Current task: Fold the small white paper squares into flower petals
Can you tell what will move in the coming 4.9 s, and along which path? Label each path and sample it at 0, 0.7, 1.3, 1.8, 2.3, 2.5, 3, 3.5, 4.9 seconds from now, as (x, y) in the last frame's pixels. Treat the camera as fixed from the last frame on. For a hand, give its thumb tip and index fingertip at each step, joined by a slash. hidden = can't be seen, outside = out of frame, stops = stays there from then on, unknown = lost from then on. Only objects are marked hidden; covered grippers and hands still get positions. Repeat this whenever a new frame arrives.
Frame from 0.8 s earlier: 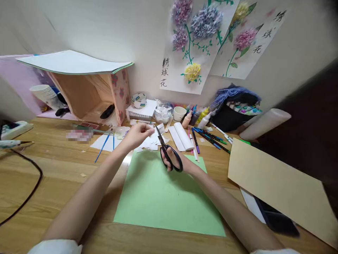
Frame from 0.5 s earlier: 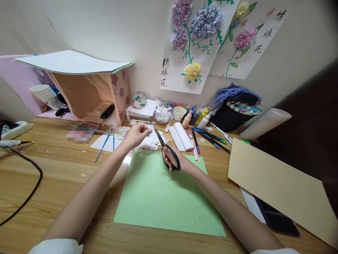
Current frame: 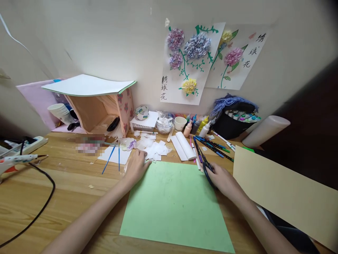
black scissors: (186, 163) (206, 165) (209, 168) stops
small white paper square: (148, 161) (152, 159) (162, 157) (161, 156) (162, 157) stops
left hand: (150, 160)/(147, 156) (152, 161)/(154, 159) (160, 159)/(160, 159) (160, 156)/(160, 159) (162, 158)/(162, 159) (162, 159)/(161, 160) stops

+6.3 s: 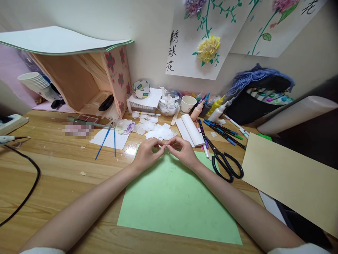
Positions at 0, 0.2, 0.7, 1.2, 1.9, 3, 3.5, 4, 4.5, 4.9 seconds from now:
left hand: (165, 147)/(165, 148) (164, 147)/(164, 148) (165, 148)/(164, 148) (165, 148)/(165, 148) (163, 147)/(164, 145) (163, 146)/(164, 145) (163, 146)/(163, 145) (166, 147)/(164, 145) (162, 145)/(163, 144) (158, 140)/(158, 138)

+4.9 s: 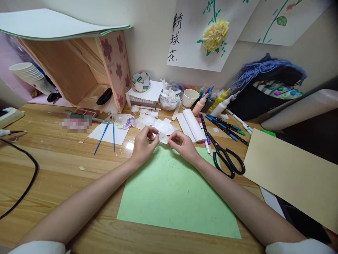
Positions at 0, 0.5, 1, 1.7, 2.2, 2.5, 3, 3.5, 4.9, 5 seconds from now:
left hand: (158, 136)/(158, 133) (155, 133)/(154, 131) (166, 141)/(166, 140) (166, 141)/(165, 141) (165, 141)/(164, 142) (165, 141)/(164, 142) (165, 142)/(164, 143) (165, 141)/(164, 142) stops

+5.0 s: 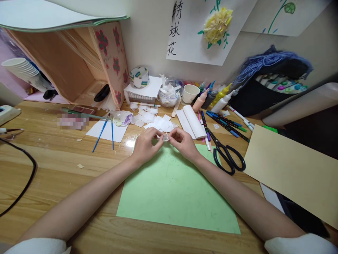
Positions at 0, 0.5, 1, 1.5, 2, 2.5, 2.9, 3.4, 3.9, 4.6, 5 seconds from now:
small white paper square: (165, 138) (165, 135) (160, 131) (164, 136) stops
left hand: (162, 137)/(163, 139) (159, 133)/(159, 136) (156, 129)/(157, 130) (164, 136)/(165, 133) (164, 137)/(166, 135) (165, 140)/(167, 136) (165, 140)/(167, 137) (164, 138)/(165, 134) (160, 135)/(164, 132) (162, 134)/(162, 138) (162, 134)/(161, 137)

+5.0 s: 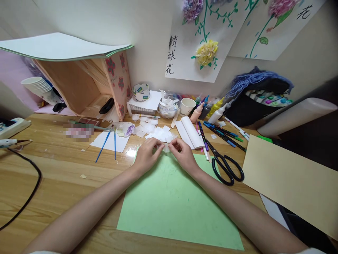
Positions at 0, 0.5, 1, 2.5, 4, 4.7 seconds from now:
small white paper square: (166, 147) (153, 140) (153, 140) hidden hidden hidden
small white paper square: hidden hidden hidden (155, 149) (167, 146) (166, 147)
left hand: (163, 145)/(162, 147) (147, 134)/(146, 130) (152, 139)/(151, 135) (146, 146)/(142, 148) (165, 145)/(165, 146) (164, 146)/(163, 147)
right hand: (170, 145)/(169, 147) (170, 148)/(165, 141) (169, 150)/(162, 139) (159, 151)/(157, 152) (171, 147)/(166, 144) (169, 148)/(164, 147)

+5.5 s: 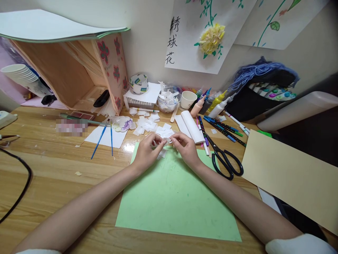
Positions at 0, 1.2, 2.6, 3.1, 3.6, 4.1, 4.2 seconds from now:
left hand: (166, 141)/(162, 144) (164, 140)/(158, 140) (161, 143)/(160, 146) (143, 127)/(143, 124) unknown

